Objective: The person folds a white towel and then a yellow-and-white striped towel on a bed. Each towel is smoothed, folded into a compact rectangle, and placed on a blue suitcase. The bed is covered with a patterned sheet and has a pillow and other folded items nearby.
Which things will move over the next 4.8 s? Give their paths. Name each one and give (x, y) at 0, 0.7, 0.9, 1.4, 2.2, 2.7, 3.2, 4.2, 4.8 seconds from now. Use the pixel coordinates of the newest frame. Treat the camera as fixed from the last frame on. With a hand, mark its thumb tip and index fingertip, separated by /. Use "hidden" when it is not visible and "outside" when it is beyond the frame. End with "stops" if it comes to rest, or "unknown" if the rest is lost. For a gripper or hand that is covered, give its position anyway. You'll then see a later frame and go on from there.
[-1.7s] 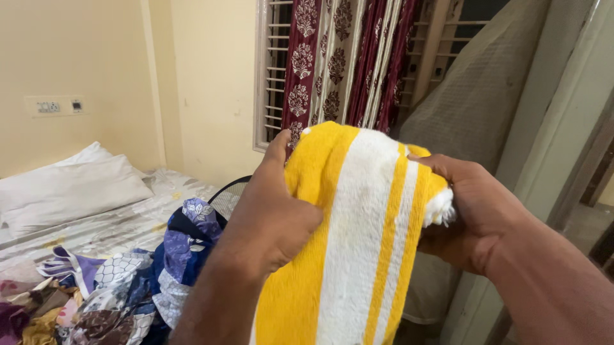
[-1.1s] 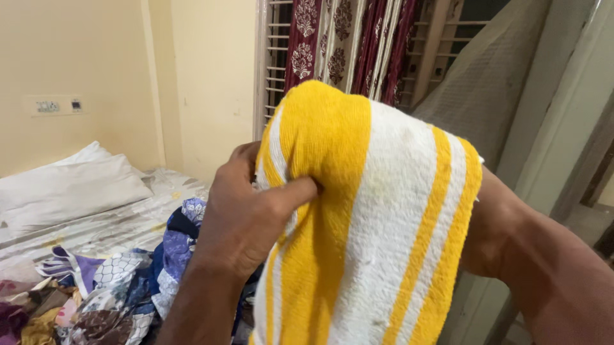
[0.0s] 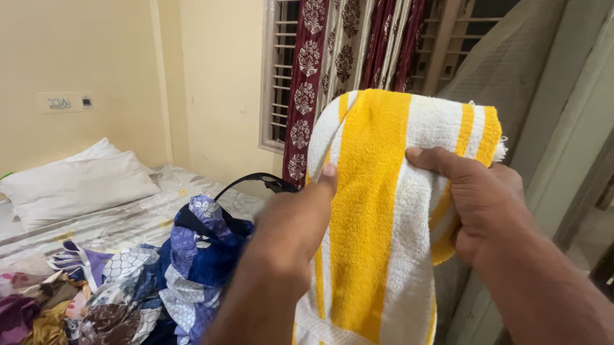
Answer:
yellow-and-white striped towel: (389, 206) (340, 194) (344, 203) (367, 193) (296, 199) (199, 215) outside hidden hidden
left hand: (329, 171)/(282, 215) (310, 142)/(295, 159) (301, 118)/(305, 141) (340, 139)/(312, 141) (291, 161)/(264, 161) (141, 141)/(155, 172) outside unknown
right hand: (416, 155)/(427, 161) (385, 162)/(361, 178) (375, 149)/(357, 177) (404, 162)/(358, 170) (346, 162)/(327, 171) (245, 178)/(211, 191) (5, 216)/outside unknown

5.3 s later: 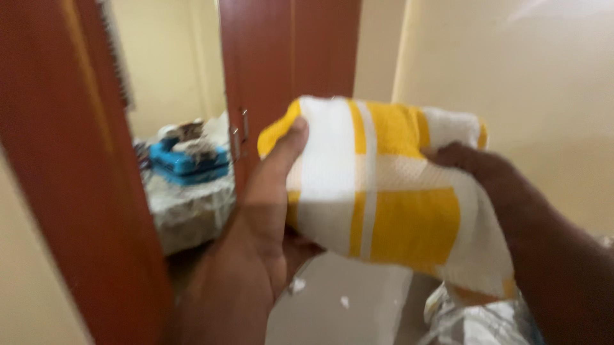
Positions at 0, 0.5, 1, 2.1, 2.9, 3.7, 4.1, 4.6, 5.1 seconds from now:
yellow-and-white striped towel: (384, 187) (366, 131) (433, 95) outside outside outside outside hidden hidden
left hand: (298, 119)/(322, 148) (307, 89)/(328, 104) (427, 86)/(439, 108) outside outside outside outside outside unknown
right hand: (440, 157)/(418, 169) (386, 112)/(384, 123) (453, 89)/(456, 93) outside outside outside outside (574, 204)/(594, 231) outside

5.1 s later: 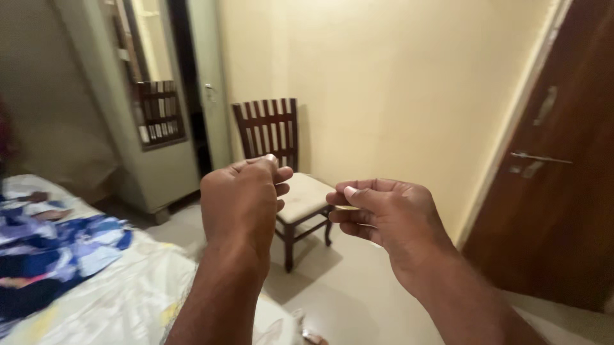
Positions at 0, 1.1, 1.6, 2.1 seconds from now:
left hand: (268, 154)/(279, 165) (318, 89)/(325, 87) (244, 93)/(248, 85) (138, 72)/(141, 66)
right hand: (347, 184)/(339, 193) (355, 89)/(349, 93) (275, 84)/(270, 88) (167, 64)/(163, 70)

